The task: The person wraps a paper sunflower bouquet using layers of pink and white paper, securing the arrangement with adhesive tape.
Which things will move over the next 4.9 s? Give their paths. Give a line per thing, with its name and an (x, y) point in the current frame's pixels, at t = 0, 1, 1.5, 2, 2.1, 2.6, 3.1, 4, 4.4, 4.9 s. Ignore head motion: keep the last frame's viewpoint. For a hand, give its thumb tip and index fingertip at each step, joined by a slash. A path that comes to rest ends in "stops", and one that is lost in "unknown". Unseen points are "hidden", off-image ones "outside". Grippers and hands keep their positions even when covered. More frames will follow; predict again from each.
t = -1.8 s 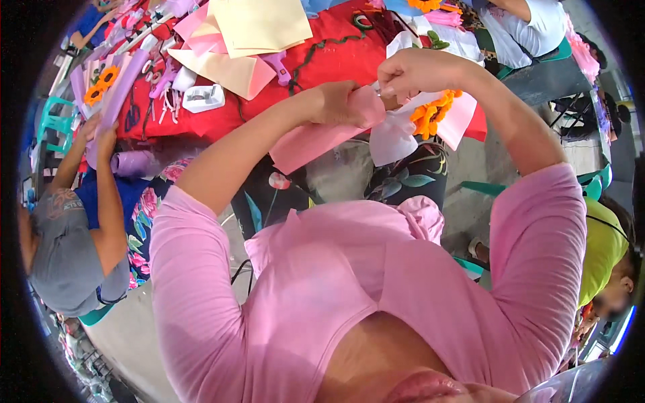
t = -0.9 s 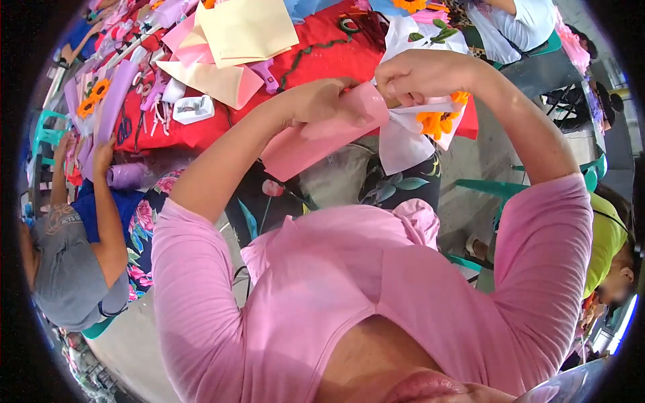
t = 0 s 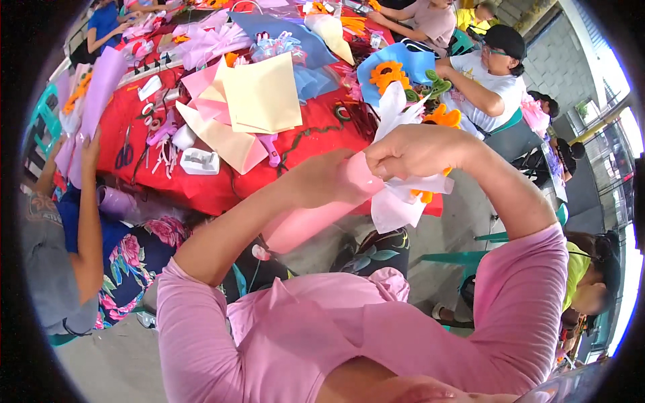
sunflower bouquet in pink and white wrap: (375, 169) (373, 171) (375, 168) (371, 164) (372, 165) (372, 165) (368, 156) (343, 156) stops
left hand: (361, 201)/(348, 157) (367, 195)/(351, 159) (366, 192)/(350, 154) (363, 192)/(348, 151) (362, 193)/(347, 149) (366, 191)/(353, 150) (361, 178)/(347, 143) (335, 168)/(322, 145) (336, 166)/(332, 140) (340, 164)/(339, 148)
right hand: (383, 175)/(389, 176) (374, 175)/(389, 167) (383, 166)/(403, 156) (375, 166)/(381, 164) (378, 166)/(381, 163) (378, 163)/(393, 160) (375, 154)/(392, 162) (345, 145)/(350, 145) (343, 140)/(349, 145) (343, 138)/(347, 139)

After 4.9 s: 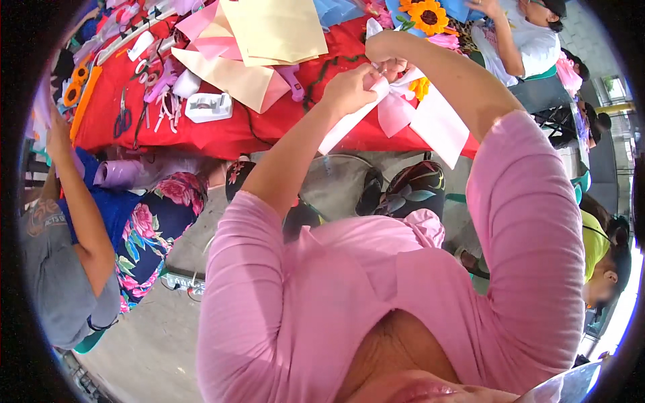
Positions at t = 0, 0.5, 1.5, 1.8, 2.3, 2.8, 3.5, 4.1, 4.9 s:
sunflower bouquet in pink and white wrap: (383, 85) (387, 81) (394, 63) (400, 44) (406, 51) (385, 83) (392, 81) (389, 78) (372, 82)
left hand: (375, 97)/(373, 78) (377, 91)/(373, 71) (381, 78)/(376, 54) (383, 62)/(371, 37) (388, 73)/(388, 54) (381, 93)/(376, 84) (393, 104)/(387, 86) (388, 83)/(382, 79) (372, 82)/(357, 89)
right hand: (378, 68)/(382, 69) (391, 80)/(407, 66) (403, 43)/(425, 27) (464, 53)/(482, 47) (390, 109)/(395, 87) (370, 127)/(376, 109) (381, 127)/(383, 99) (389, 128)/(387, 112) (461, 151)/(454, 156)

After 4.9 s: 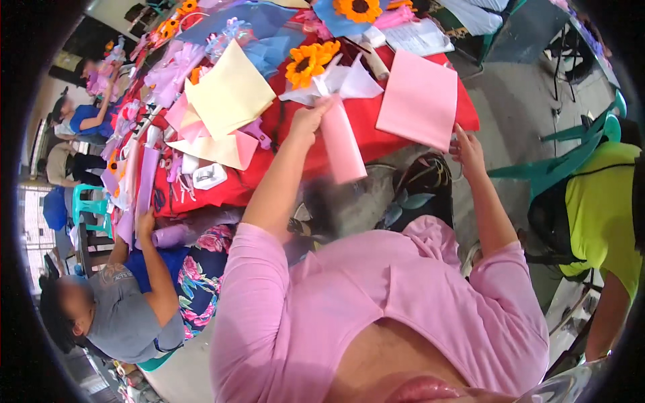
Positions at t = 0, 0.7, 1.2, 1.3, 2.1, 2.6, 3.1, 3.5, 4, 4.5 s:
folded pink paper sheet: (418, 100) (427, 109) (422, 120) (421, 120) (440, 105) (424, 85) stops
folded cream and pink paper: (220, 149) (220, 149) (220, 149) (220, 149) (220, 149) (220, 149) (220, 149) (225, 143) (216, 138) (183, 151)
left hand: (330, 100)/(326, 110) (318, 126)/(309, 124) (305, 150)/(304, 148) (304, 152)/(304, 148) (327, 145)/(319, 134) (202, 138)/(202, 142) (234, 162)/(232, 168) (233, 145)/(228, 156) (217, 138)/(219, 141) (195, 153)/(185, 144)
right hand: (458, 128)/(456, 135) (455, 142)/(454, 142) (455, 151)/(452, 150) (452, 151)/(449, 150) (471, 138)/(468, 132) (454, 108)/(463, 102) (466, 111)/(476, 105) (399, 135)/(400, 130) (327, 125)/(341, 127) (338, 121)/(339, 118)

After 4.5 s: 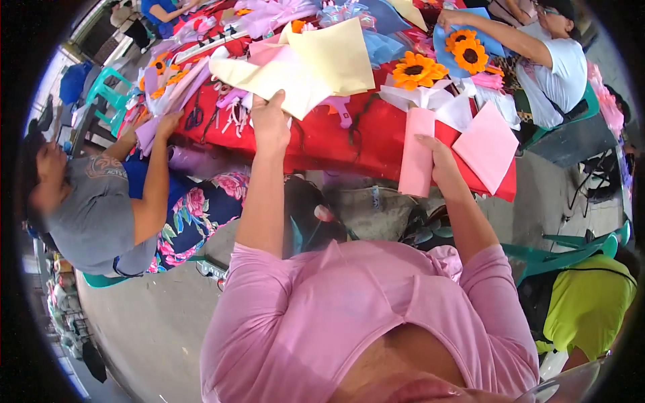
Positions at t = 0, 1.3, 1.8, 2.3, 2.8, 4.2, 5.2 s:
sunflower bouquet in pink and white wrap: (421, 112) (425, 95) (415, 97) (395, 83) (380, 90) (422, 107) (429, 136)
folded cream and pink paper: (274, 83) (393, 116) (388, 109) (409, 140) (396, 143) (434, 146) (465, 117)
left hand: (282, 92)/(276, 78) (403, 146)/(405, 141) (404, 145)/(385, 130) (393, 139)/(392, 128) (375, 144)/(375, 135) (409, 165)/(410, 138) (410, 194)/(414, 171)
right hand: (418, 139)/(415, 137) (422, 122)/(418, 115) (409, 121)/(407, 117) (413, 132)/(432, 135) (397, 130)/(418, 127) (435, 137)/(436, 120) (463, 127)/(452, 118)

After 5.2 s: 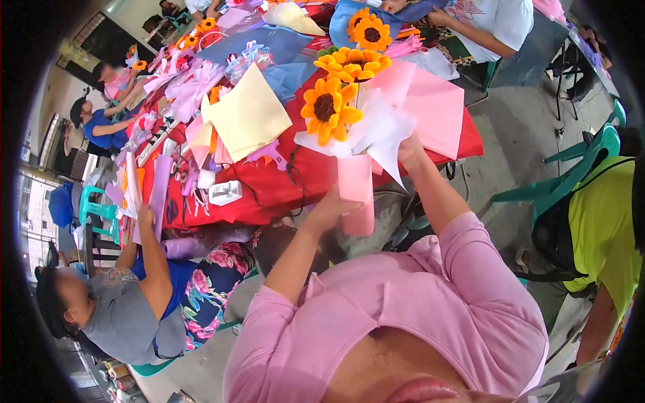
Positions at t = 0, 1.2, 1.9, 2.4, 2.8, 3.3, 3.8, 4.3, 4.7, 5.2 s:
sunflower bouquet in pink and white wrap: (353, 143) (344, 133) (354, 129) (366, 133) (372, 140) (376, 146) (362, 143) (336, 134) (334, 140) (344, 136)
folded cream and pink paper: (391, 99) (376, 136) (378, 135) (386, 127) (367, 148) (367, 158) (368, 92) (336, 78) (333, 95) (343, 99)
left hand: (361, 205)/(361, 179) (343, 185)/(350, 183) (350, 168)/(359, 168) (348, 161)/(346, 178) (355, 147)/(364, 146) (357, 152)/(363, 148) (341, 143)/(360, 134) (308, 124)/(332, 113) (310, 134)/(326, 126) (324, 144)/(330, 140)
right hand: (392, 110)/(378, 108) (384, 123)/(367, 123) (391, 122)/(368, 123) (372, 137)/(365, 133) (381, 145)/(370, 144) (373, 182)/(392, 169) (363, 188)/(381, 153) (339, 180)/(351, 146) (339, 178)/(350, 155) (349, 158)/(354, 160)

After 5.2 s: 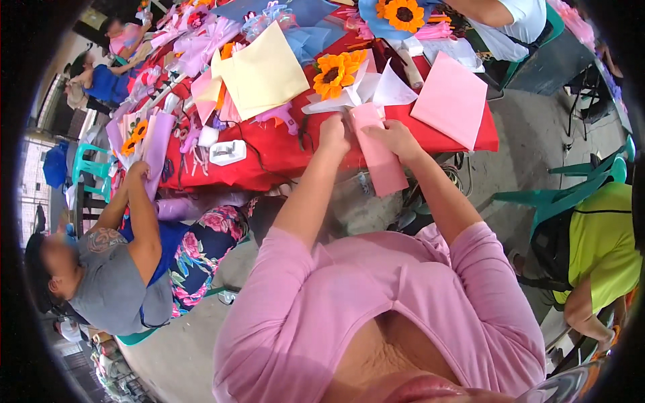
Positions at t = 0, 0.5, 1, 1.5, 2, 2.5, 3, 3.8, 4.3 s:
left hand: (340, 113)/(346, 110) (351, 129)/(352, 126) (350, 129)/(354, 125) (349, 129)/(352, 124) (345, 132)/(349, 128) (356, 114)/(350, 129) (356, 116)/(345, 130) (340, 126)/(336, 125) (335, 130)/(337, 128)
right hand: (367, 131)/(370, 134) (366, 135)/(379, 126) (365, 125)/(364, 124) (366, 128)/(373, 124) (368, 127)/(381, 117) (366, 129)/(379, 128) (378, 123)/(382, 134) (363, 131)/(381, 132) (344, 136)/(365, 131)

